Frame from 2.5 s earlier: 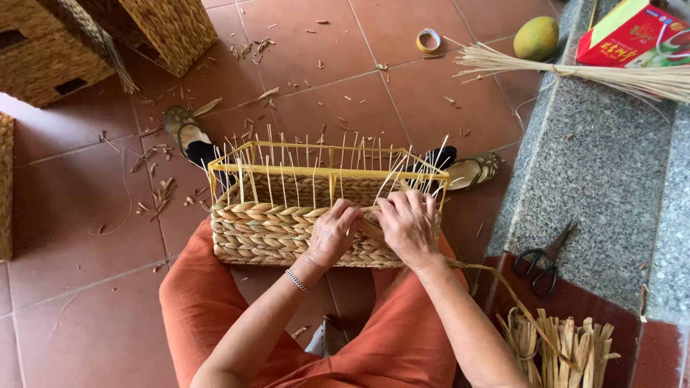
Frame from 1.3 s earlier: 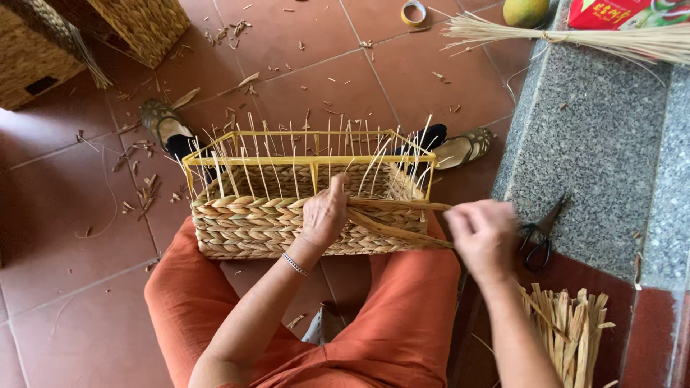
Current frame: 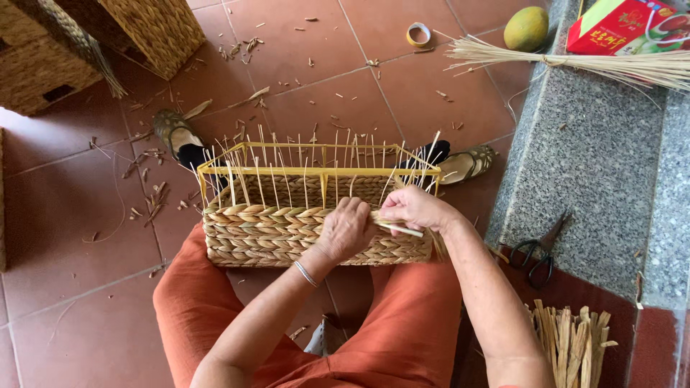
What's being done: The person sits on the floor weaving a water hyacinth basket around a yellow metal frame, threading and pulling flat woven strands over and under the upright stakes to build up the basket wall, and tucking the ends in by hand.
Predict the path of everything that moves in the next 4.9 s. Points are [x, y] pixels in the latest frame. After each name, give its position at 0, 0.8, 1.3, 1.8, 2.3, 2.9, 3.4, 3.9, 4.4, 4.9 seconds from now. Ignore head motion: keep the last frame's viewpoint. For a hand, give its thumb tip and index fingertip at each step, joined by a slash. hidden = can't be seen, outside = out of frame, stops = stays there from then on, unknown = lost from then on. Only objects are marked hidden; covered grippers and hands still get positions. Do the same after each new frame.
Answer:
woven basket on yellow metal frame: [319, 207] [318, 208] [316, 208] [314, 209] [316, 208] [315, 208] [316, 209] [309, 209] [299, 222] [304, 223]
water hyacinth weaving strands: [395, 224] [375, 213] [415, 220] [417, 220] [419, 216] [440, 217] [424, 220] [432, 238] [401, 250] [395, 249]
left hand: [371, 221]/[363, 217] [357, 211]/[352, 206] [360, 200]/[356, 182] [358, 205]/[351, 182] [359, 204]/[355, 182] [369, 218]/[379, 205] [375, 218]/[376, 212] [364, 216]/[364, 210] [354, 227]/[354, 218] [344, 224]/[343, 217]
right hand: [381, 215]/[383, 220] [378, 218]/[391, 217] [445, 222]/[465, 225] [400, 227]/[403, 225] [416, 212]/[428, 214] [402, 208]/[411, 210] [394, 210]/[404, 208] [389, 221]/[403, 221] [516, 291]/[523, 289] [571, 353]/[576, 355]

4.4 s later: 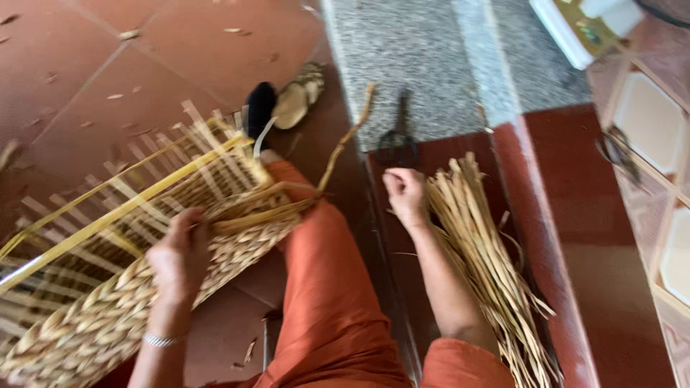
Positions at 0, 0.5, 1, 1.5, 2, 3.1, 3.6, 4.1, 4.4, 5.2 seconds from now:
woven basket on yellow metal frame: [135, 259] [143, 256] [137, 255] [131, 245] [139, 239] stops
water hyacinth weaving strands: [270, 207] [266, 209] [269, 207] [245, 198] [279, 180] [269, 178] [257, 175] [252, 172] [276, 160] [292, 165]
single water hyacinth strand: hidden [465, 212] [457, 199] [356, 167] [316, 151] [311, 153] hidden hidden hidden hidden
left hand: [206, 220]/[198, 212] [194, 224]/[188, 218] [201, 222]/[196, 215] [209, 228]/[210, 218] [216, 231]/[215, 218] [216, 201]/[213, 183] [223, 205]/[225, 178] [233, 192]/[226, 185] [229, 212]/[226, 203] [221, 183]/[197, 162]
right hand: [385, 172]/[389, 167] [454, 188]/[456, 187] [441, 164]/[443, 156] [271, 189]/[278, 184] [230, 198]/[235, 189] [266, 203]/[267, 186] [251, 174]/[255, 170] [245, 154]/[248, 151] [236, 176]/[242, 163] [317, 145]/[328, 131]

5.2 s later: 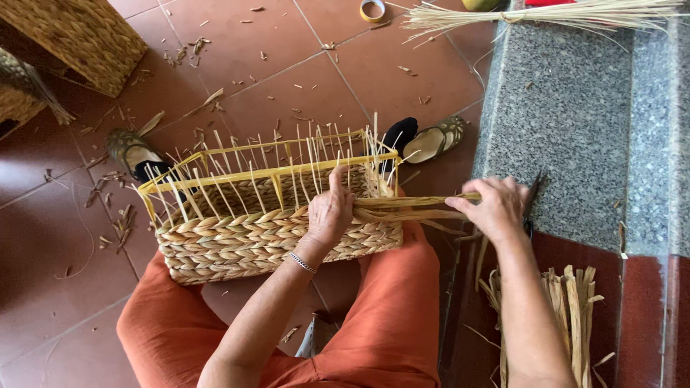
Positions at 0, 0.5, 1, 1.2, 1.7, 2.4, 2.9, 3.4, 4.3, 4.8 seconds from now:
water hyacinth weaving strands: [415, 208] [388, 212] [391, 203] [397, 201] [393, 204] [426, 196] [427, 203] [385, 207] [399, 209] [403, 190]
left hand: [349, 194]/[342, 170] [351, 196]/[349, 193] [355, 200]/[363, 187] [359, 205]/[369, 193] [374, 210]/[369, 202] [361, 221]/[360, 216] [357, 192]/[355, 183] [361, 193]/[357, 199] [364, 194]/[350, 182] [370, 209]/[371, 200]
right hand: [445, 202]/[462, 195] [403, 225]/[403, 218] [409, 197]/[415, 193] [411, 197]/[411, 190] [404, 190]/[407, 191] [368, 196]/[380, 189] [375, 196]/[397, 191] [388, 200]/[398, 200] [403, 232]/[408, 225] [401, 187]/[411, 189]

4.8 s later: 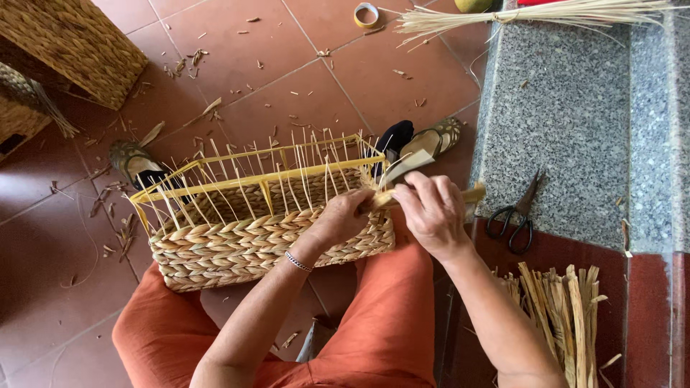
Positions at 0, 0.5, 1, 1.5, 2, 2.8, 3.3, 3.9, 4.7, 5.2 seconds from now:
water hyacinth weaving strands: [397, 192] [399, 210] [389, 216] [417, 217] [414, 221] [389, 166] [375, 154] [382, 173] [415, 198] [421, 193]
left hand: [366, 212]/[366, 203] [364, 198]/[367, 195] [362, 204]/[364, 197] [368, 191]/[362, 171] [371, 199]/[380, 192] [376, 185]/[372, 178] [381, 203]/[376, 202] [226, 287]/[228, 273] [178, 251]/[149, 241] [181, 243]/[153, 236]
right hand: [394, 189]/[404, 191] [410, 187]/[419, 192] [379, 197]/[395, 195] [456, 209]/[471, 202] [419, 243]/[416, 228] [387, 174]/[381, 170] [379, 174]/[367, 165] [392, 172]/[386, 180] [441, 174]/[439, 175] [467, 164]/[455, 172]

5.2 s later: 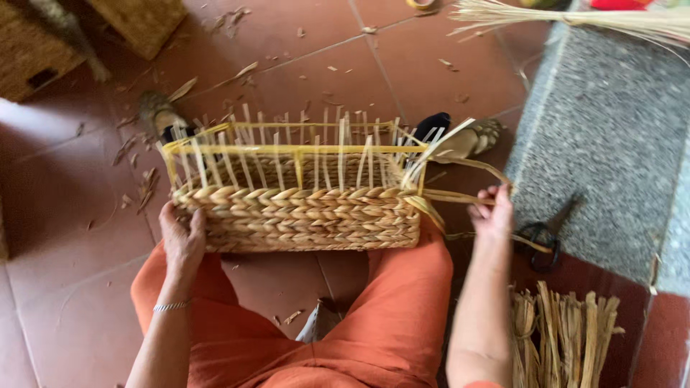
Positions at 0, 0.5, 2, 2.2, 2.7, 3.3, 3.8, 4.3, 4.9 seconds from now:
woven basket on yellow metal frame: [296, 192] [287, 190] [280, 184] [299, 165] [332, 206] [346, 225] [349, 228] stops
water hyacinth weaving strands: [451, 195] [444, 202] [429, 187] [418, 161] [323, 215] [304, 232] [308, 229] [305, 233] [313, 243]
left hand: [201, 208]/[174, 196] [281, 226]/[280, 211] [400, 165]/[390, 173] [361, 135]/[356, 147] [236, 198]/[244, 202] [260, 205]/[259, 188] [289, 231]/[293, 207] [279, 237]/[278, 218] [296, 206]/[282, 159]
right hand: [505, 172]/[491, 179] [451, 210]/[441, 205] [432, 180]/[430, 191] [437, 166]/[432, 167] [405, 215]/[425, 219] [343, 230]/[349, 212] [322, 224]/[327, 223] [326, 216]/[336, 210] [319, 243]/[329, 233]

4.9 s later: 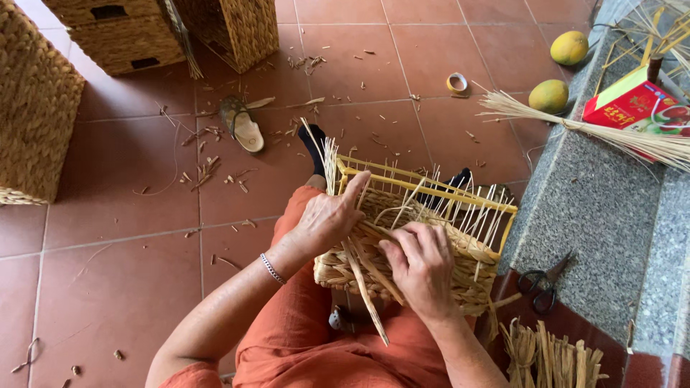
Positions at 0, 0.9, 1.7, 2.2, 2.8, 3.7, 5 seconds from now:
water hyacinth weaving strands: [372, 246] [399, 227] [390, 223] [393, 251] [417, 256] [396, 235] [410, 246]
left hand: [357, 216]/[361, 176] [370, 229]/[380, 204] [363, 248]/[374, 233] [371, 218]/[370, 211] [368, 226]/[378, 219] [384, 253]/[395, 232] [387, 226]/[395, 205]
right hand: [382, 245]/[394, 238] [414, 233]/[415, 220] [392, 227]/[407, 220] [403, 255]/[416, 264] [445, 272]/[455, 272] [414, 231]/[417, 231] [413, 264]/[430, 253]

